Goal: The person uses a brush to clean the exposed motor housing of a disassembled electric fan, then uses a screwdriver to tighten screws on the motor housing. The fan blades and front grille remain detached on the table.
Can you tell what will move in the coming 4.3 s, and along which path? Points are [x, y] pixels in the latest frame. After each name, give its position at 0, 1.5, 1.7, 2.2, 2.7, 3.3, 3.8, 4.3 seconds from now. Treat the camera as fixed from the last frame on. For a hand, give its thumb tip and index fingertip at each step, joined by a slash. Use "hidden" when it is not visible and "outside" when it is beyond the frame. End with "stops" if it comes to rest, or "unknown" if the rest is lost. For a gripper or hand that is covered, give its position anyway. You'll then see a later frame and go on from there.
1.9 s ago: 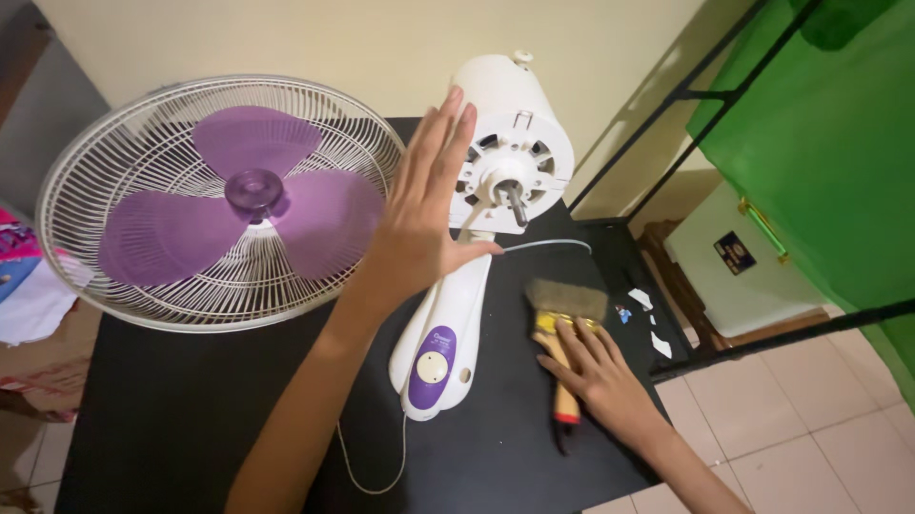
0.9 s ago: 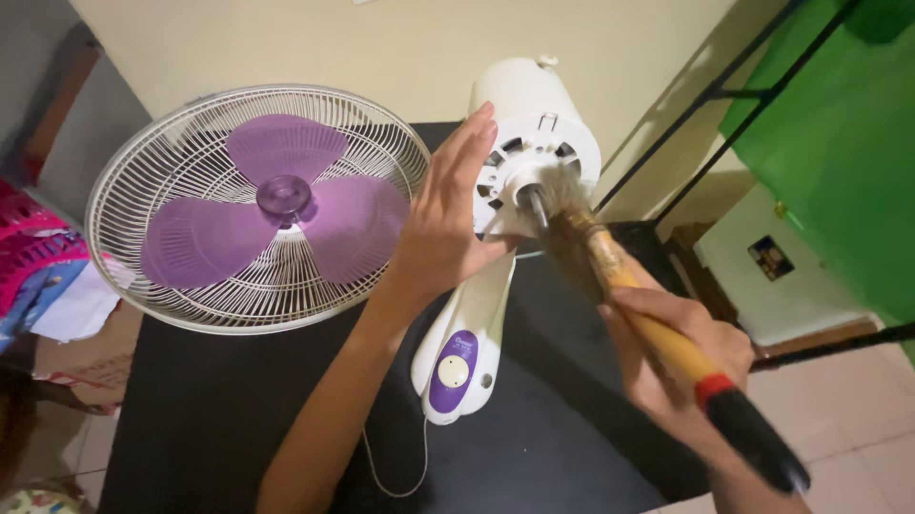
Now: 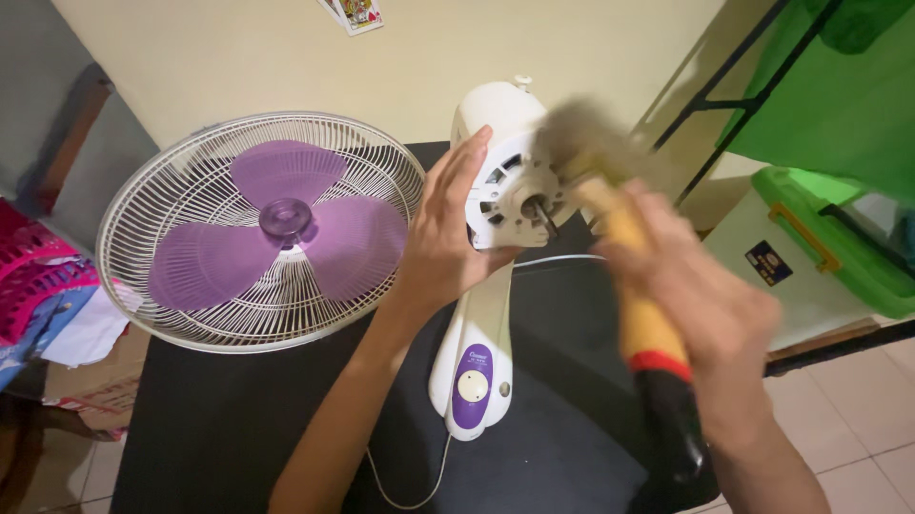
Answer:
wooden-handled paintbrush: [632, 257] [619, 308] [566, 332] [569, 330] [558, 368] [546, 395] stops
left hand: [533, 246]/[480, 147] [502, 256]/[498, 157] [461, 240]/[487, 150] [478, 255]/[478, 159] [480, 260]/[478, 164] [502, 355]/[522, 336] [505, 353]/[507, 344] [509, 351]/[508, 344]
right hand: [609, 279]/[605, 255] [598, 329]/[610, 308] [555, 340]/[559, 328] [555, 330]/[561, 311] [570, 390]/[542, 362] [554, 343]/[551, 328] [504, 242]/[496, 225] [521, 250]/[517, 245]

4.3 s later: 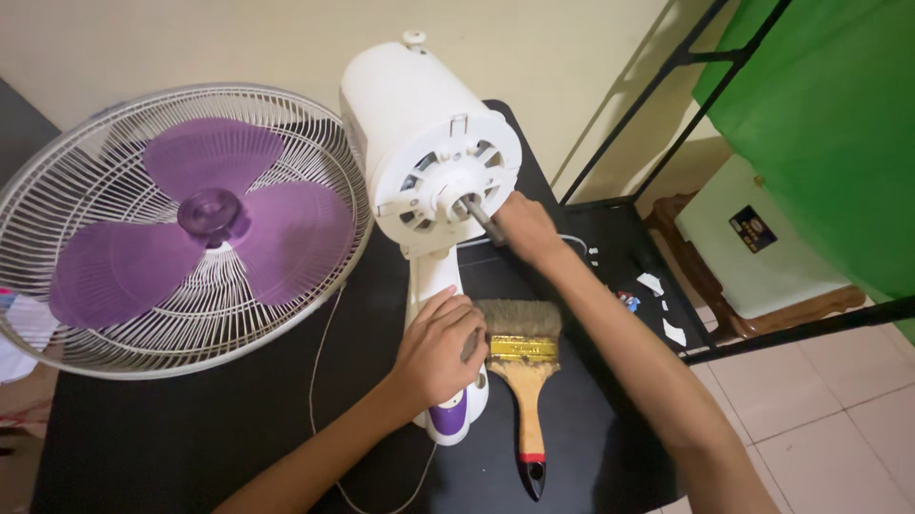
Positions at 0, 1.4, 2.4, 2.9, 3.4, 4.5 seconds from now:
white fan body with motor housing: [433, 240] [446, 223] stops
white plastic parts tray: hidden outside [217, 468] stops
black and red screwdriver: hidden outside [243, 462] [301, 406] [289, 433] [452, 371]
left hand: [480, 338]/[479, 329] outside [267, 513]/[225, 483] [151, 499]/[140, 481] [226, 454]/[212, 452] [274, 449]/[283, 424]
right hand: [489, 218]/[485, 213] outside [291, 476]/[298, 451] [331, 419]/[323, 384] [287, 436]/[286, 409] [491, 356]/[461, 354]

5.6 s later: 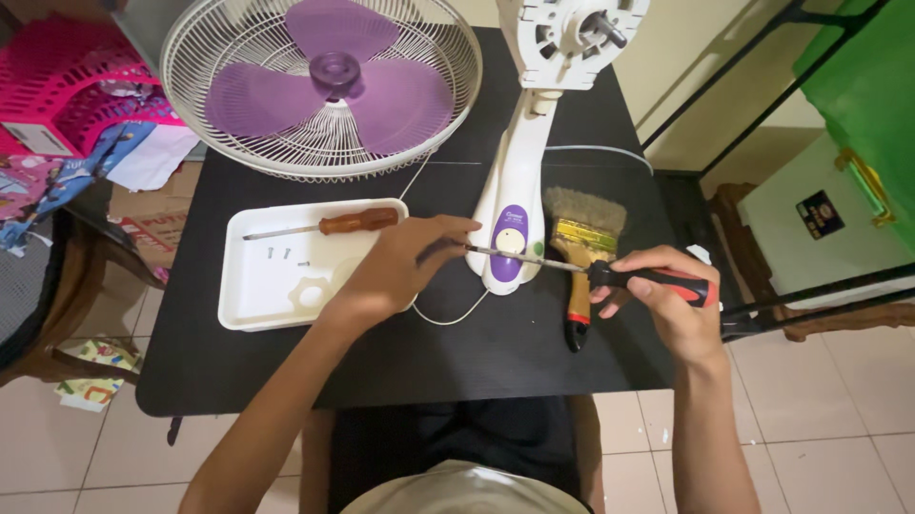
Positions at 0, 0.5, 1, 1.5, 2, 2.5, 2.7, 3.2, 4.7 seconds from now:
black and red screwdriver: [600, 274] [632, 284] [729, 242] [777, 155] [738, 109] [705, 89] [712, 87] [715, 84] [723, 88]
small metal screw: [467, 247] [517, 240] [578, 147] [622, 19] outside outside outside outside outside
left hand: [461, 256]/[470, 230] [486, 255]/[520, 222] [562, 199]/[584, 120] [584, 83]/outside [565, 47]/outside [567, 46]/outside stops
right hand: [637, 281]/[620, 268] [675, 293]/[652, 278] [793, 267]/[762, 245] [841, 191]/[809, 177] [788, 132]/[766, 123] [741, 107]/[730, 94] [751, 104]/[742, 89] [757, 103]/[747, 88] [760, 105]/[754, 93]

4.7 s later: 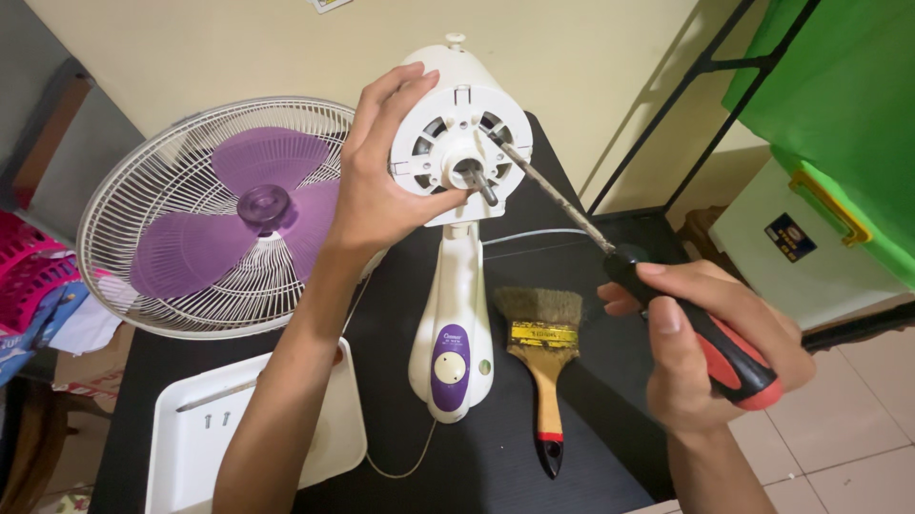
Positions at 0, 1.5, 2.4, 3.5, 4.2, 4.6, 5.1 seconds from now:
black and red screwdriver: [622, 263] [601, 254] [565, 243] [540, 241] [553, 243] [543, 255] [572, 237]
small metal screw: [483, 128] [467, 120] [454, 119] hidden hidden hidden hidden
left hand: [469, 190]/[437, 79] [470, 184]/[439, 61] [466, 183]/[434, 63] [476, 184]/[446, 76] stops
right hand: [663, 290]/[658, 262] [639, 281]/[638, 255] [595, 262]/[596, 241] [545, 326]/[593, 289] [604, 325]/[621, 281] [569, 355]/[573, 301] [607, 311]/[686, 281]

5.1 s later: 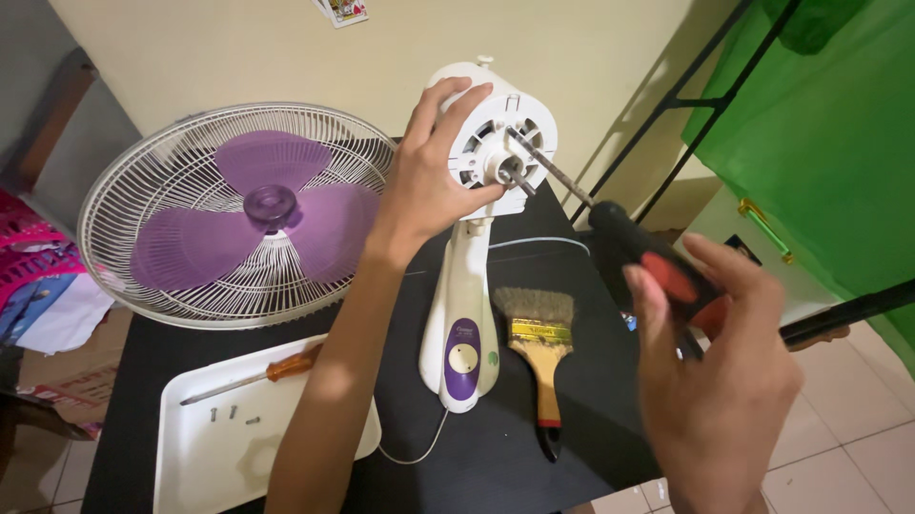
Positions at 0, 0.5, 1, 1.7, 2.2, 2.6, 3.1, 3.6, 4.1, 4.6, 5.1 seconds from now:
black and red screwdriver: [608, 221] [592, 219] [606, 207] [628, 177] [619, 178] [634, 184] [630, 181] [627, 182] [634, 187] [634, 181] [624, 195]
left hand: [497, 187]/[486, 92] [498, 187]/[488, 88] [503, 189]/[490, 86] [517, 185]/[492, 85] [516, 186]/[492, 84] [513, 187]/[491, 88] [511, 192]/[512, 84] [511, 191]/[509, 87] [512, 192]/[510, 84] [516, 191]/[508, 88] [518, 190]/[507, 92]
right hand: [637, 283]/[705, 254] [609, 288]/[644, 234] [628, 286]/[657, 231] [654, 213]/[697, 171] [652, 248]/[682, 193] [672, 240]/[728, 192] [672, 206]/[717, 200] [655, 234]/[665, 181] [664, 266]/[675, 203] [672, 237]/[721, 201] [649, 264]/[653, 220]

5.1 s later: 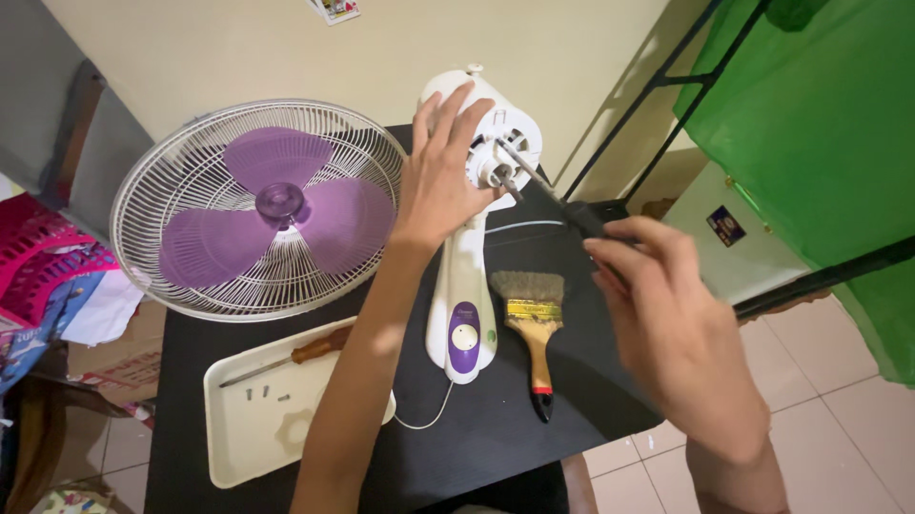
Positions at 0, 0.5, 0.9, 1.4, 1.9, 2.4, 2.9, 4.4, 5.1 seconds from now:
black and red screwdriver: [579, 217] [576, 212] [571, 211] [585, 216] [573, 223] [576, 219] [594, 219] [557, 298] [541, 321]
left hand: [503, 191]/[488, 107] [501, 190]/[493, 103] [500, 187]/[492, 101] [496, 183]/[489, 99] [503, 197]/[497, 104] [501, 192]/[499, 108] [502, 191]/[498, 108] [507, 349]/[467, 296] [513, 341]/[473, 292]
right hand: [599, 272]/[600, 239] [615, 273]/[589, 223] [584, 258]/[587, 217] [598, 236]/[609, 213] [579, 260]/[583, 218] [576, 250]/[584, 205] [594, 242]/[607, 206] [567, 334]/[573, 322] [555, 355]/[558, 326]

